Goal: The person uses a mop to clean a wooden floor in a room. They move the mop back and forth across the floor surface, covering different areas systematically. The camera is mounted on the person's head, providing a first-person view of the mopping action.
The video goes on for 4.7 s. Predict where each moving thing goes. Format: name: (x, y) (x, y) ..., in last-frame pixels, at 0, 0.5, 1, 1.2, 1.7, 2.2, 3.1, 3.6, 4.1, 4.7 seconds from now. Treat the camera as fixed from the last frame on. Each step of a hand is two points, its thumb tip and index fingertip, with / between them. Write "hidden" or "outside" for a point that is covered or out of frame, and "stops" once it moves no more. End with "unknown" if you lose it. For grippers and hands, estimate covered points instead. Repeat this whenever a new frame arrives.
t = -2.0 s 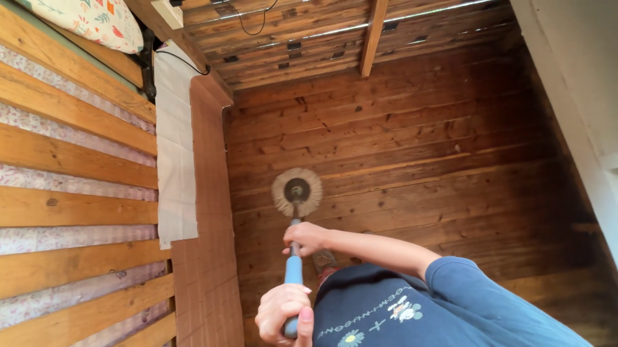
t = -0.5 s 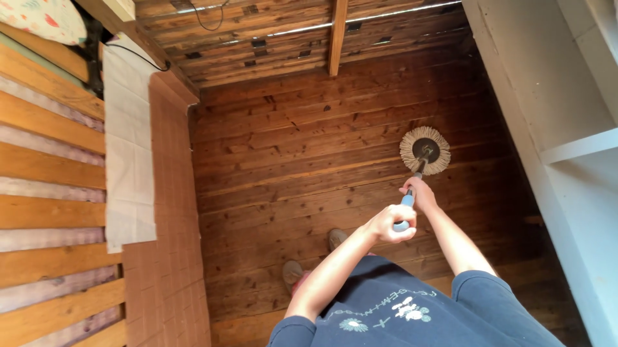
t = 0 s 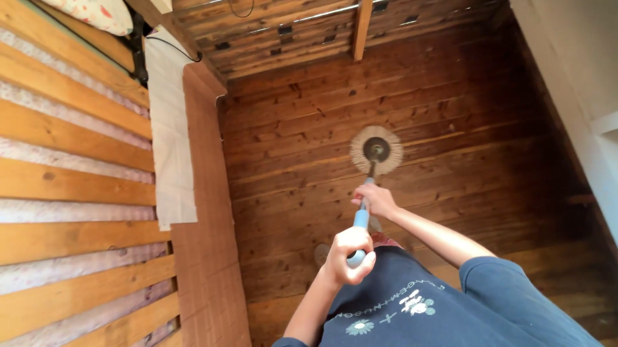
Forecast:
spin mop with blue handle: (370, 179) (274, 211) (258, 205) (259, 188) (268, 144) (293, 126) (376, 96) (340, 103) (274, 122) (258, 144)
left hand: (376, 255)/(368, 260) (300, 293)/(295, 295) (278, 277)/(277, 279) (285, 254)/(284, 257) (310, 188)/(306, 191) (338, 184)/(327, 186) (388, 157)/(386, 154) (352, 158)/(352, 157) (311, 172)/(311, 170) (321, 179)/(318, 180)
right hand: (353, 202)/(360, 200) (280, 233)/(279, 229) (274, 236)/(259, 224) (273, 223)/(259, 211) (286, 191)/(282, 181) (301, 175)/(304, 166) (363, 140)/(367, 126) (327, 146)/(328, 138) (287, 166)/(280, 159) (283, 185)/(285, 178)

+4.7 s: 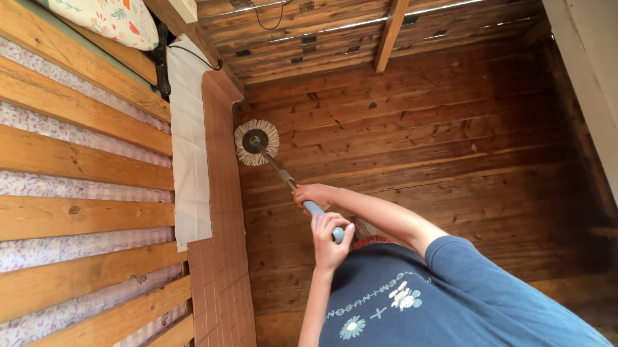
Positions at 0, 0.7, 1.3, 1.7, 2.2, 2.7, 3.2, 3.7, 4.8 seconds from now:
spin mop with blue handle: (283, 174) (346, 164) (453, 154) (496, 157) (455, 168) (391, 169) (302, 181) (268, 201) (465, 185)
left hand: (352, 225)/(349, 227) (394, 254)/(386, 251) (444, 238)/(447, 233) (459, 224)/(472, 225) (417, 218)/(432, 211) (379, 273)/(400, 243) (319, 295)/(329, 262) (326, 291)/(320, 292) (456, 251)/(450, 251)
right hand: (304, 214)/(307, 206) (346, 209)/(353, 203) (421, 186)/(428, 186) (462, 187)/(458, 185) (403, 188)/(406, 183) (355, 215)/(363, 205) (299, 235)/(303, 226) (290, 245)/(287, 240) (407, 211)/(415, 209)

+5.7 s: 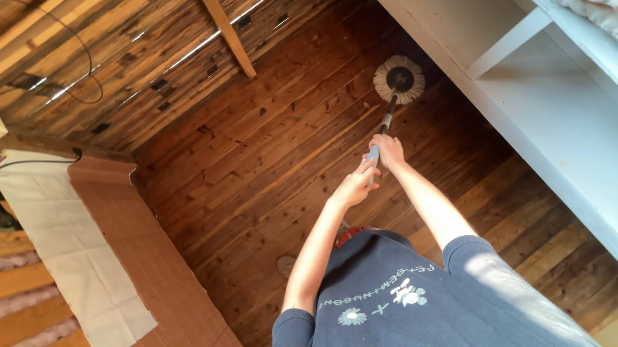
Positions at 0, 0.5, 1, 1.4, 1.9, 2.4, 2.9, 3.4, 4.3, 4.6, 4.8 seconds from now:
spin mop with blue handle: (387, 120) (359, 162) (291, 214) (285, 207) (288, 140) (298, 88) (314, 87) (340, 126) (315, 167) (322, 122) (331, 91)
left hand: (380, 186)/(379, 173) (339, 225)/(340, 212) (304, 296)/(294, 288) (294, 298)/(296, 299) (296, 204)/(290, 208) (309, 153)/(309, 145) (296, 148)/(300, 139) (302, 190)/(310, 181) (300, 232)/(295, 232) (318, 185)/(315, 182) (328, 149)/(323, 146)
right hand: (374, 145)/(369, 147) (329, 189)/(338, 185) (283, 246)/(291, 241) (294, 240)/(290, 237) (298, 181)/(291, 175) (309, 140)/(303, 132) (312, 137)/(304, 126) (327, 168)/(319, 156) (302, 208)/(305, 206) (308, 166)/(313, 163) (317, 137)/(315, 127)

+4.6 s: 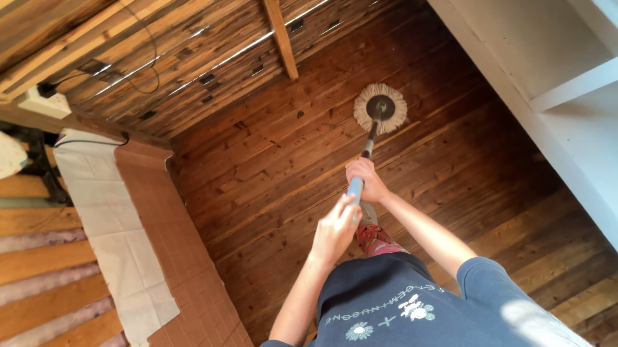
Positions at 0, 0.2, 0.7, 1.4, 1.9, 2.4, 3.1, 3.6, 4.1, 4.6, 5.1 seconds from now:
spin mop with blue handle: (369, 146) (381, 115) (403, 64) (432, 53) (449, 86) (427, 123) (334, 189) (252, 237) (204, 299) (245, 308) (340, 240)
left hand: (360, 212)/(358, 209) (371, 175)/(367, 171) (389, 130)/(391, 113) (413, 119)/(420, 104) (416, 149)/(432, 136) (402, 186)/(410, 168) (328, 267)/(330, 262) (259, 334)/(272, 330) (267, 338)/(263, 342) outside outside/(366, 337)
right hand: (344, 186)/(350, 183) (356, 157)/(357, 148) (384, 118)/(384, 105) (415, 106)/(412, 93) (421, 137)/(423, 121) (393, 154)/(396, 145) (316, 225)/(320, 220) (258, 280)/(254, 269) (240, 316)/(241, 312) (268, 336)/(274, 324) (334, 264)/(339, 261)

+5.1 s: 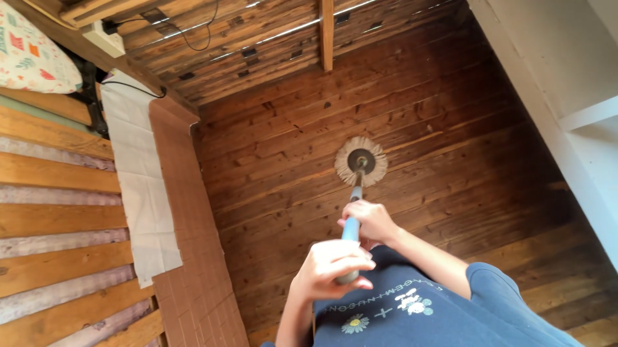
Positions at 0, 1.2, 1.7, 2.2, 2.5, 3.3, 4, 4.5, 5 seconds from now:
spin mop with blue handle: (356, 192) (455, 162) (407, 171) (318, 187) (271, 194) (217, 238) (321, 210) (398, 162) (391, 167)
left hand: (374, 286)/(370, 265) (418, 213)/(421, 193) (376, 217)/(370, 188) (325, 267)/(299, 248) (282, 272)/(255, 260) (276, 281)/(257, 280) (340, 337)/(334, 290) (383, 232)/(384, 205) (368, 236)/(368, 206)
right hand: (342, 222)/(347, 220) (428, 189)/(423, 176) (384, 190)/(376, 178) (308, 214)/(308, 209) (271, 227)/(262, 210) (243, 269)/(246, 256) (323, 237)/(325, 228) (392, 186)/(381, 176) (376, 185)/(372, 178)

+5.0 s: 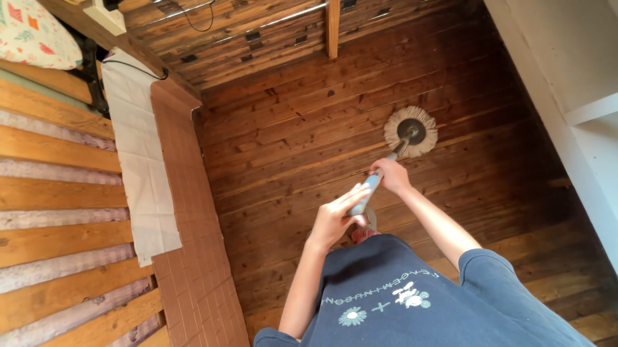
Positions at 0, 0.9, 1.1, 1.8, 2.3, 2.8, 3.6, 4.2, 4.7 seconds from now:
spin mop with blue handle: (392, 156) (223, 229) (211, 236) (282, 243) (375, 209) (439, 186) (396, 230) (291, 306) (256, 332)
left hand: (366, 223)/(368, 193) (227, 313)/(208, 297) (223, 318)/(212, 295) (317, 331)/(311, 328) (405, 319)/(403, 276) (451, 260)/(440, 258) (391, 313)/(384, 317) outside outside
right hand: (376, 175)/(372, 168) (226, 254)/(226, 248) (219, 261)/(224, 256) (286, 266)/(290, 259) (354, 219)/(361, 218) (411, 196)/(415, 197) (367, 229)/(375, 234) (284, 312)/(291, 307) (271, 340)/(272, 335)

